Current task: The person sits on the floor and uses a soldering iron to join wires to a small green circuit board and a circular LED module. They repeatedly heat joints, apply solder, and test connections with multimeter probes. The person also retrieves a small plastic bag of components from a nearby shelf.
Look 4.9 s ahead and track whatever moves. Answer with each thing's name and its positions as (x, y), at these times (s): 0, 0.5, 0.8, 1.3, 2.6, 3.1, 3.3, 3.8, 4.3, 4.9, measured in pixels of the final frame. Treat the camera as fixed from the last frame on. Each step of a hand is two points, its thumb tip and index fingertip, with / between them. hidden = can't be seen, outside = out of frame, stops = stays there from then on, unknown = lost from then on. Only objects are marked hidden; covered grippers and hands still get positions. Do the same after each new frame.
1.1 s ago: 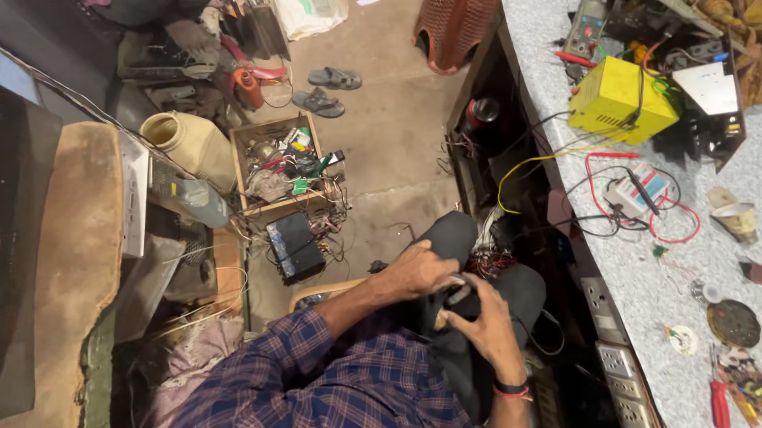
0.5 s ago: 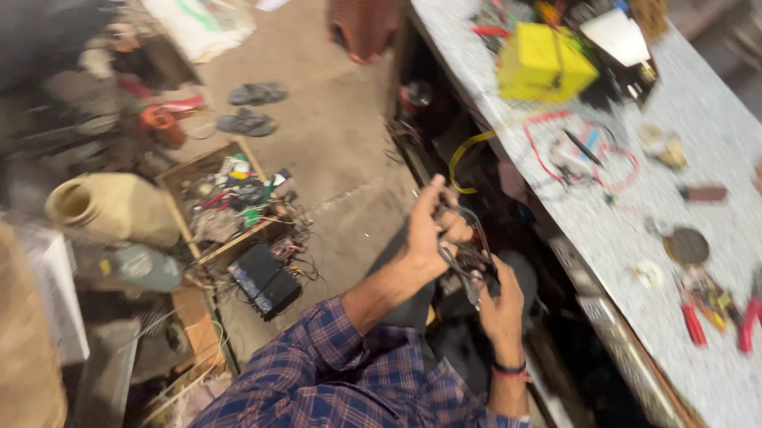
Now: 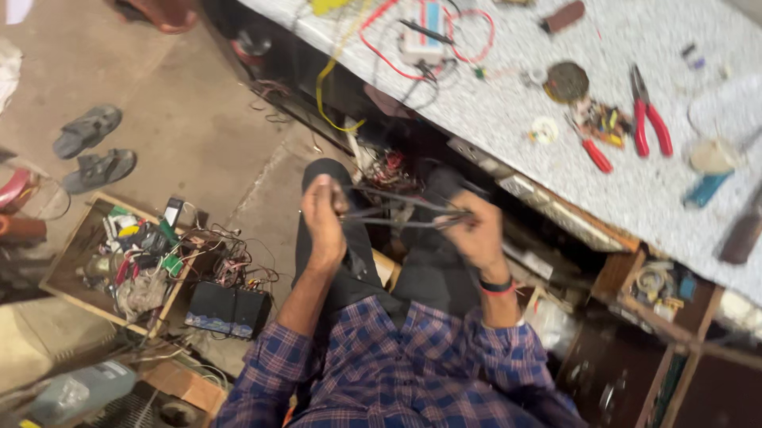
coiled black cable: (399, 209) (394, 246) (424, 278) (446, 281) hidden hidden hidden hidden hidden hidden
left hand: (322, 178)/(337, 192) (391, 212)/(371, 182) (467, 256)/(456, 257) (440, 285)/(446, 282) (75, 215)/outside (273, 48)/(269, 28) outside outside outside outside
right hand: (445, 219)/(450, 217) (385, 263)/(397, 276) (392, 293)/(403, 303) (466, 263)/(455, 256) (437, 190)/(425, 188) (216, 1)/(221, 15) outside outside outside outside

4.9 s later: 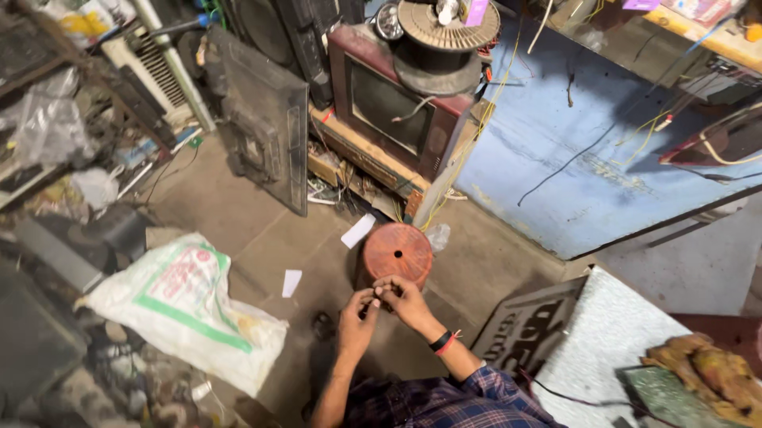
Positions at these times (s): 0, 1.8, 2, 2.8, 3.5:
right hand: (377, 288)/(373, 285) (395, 90)/(394, 90) (391, 81)/(392, 80) outside outside

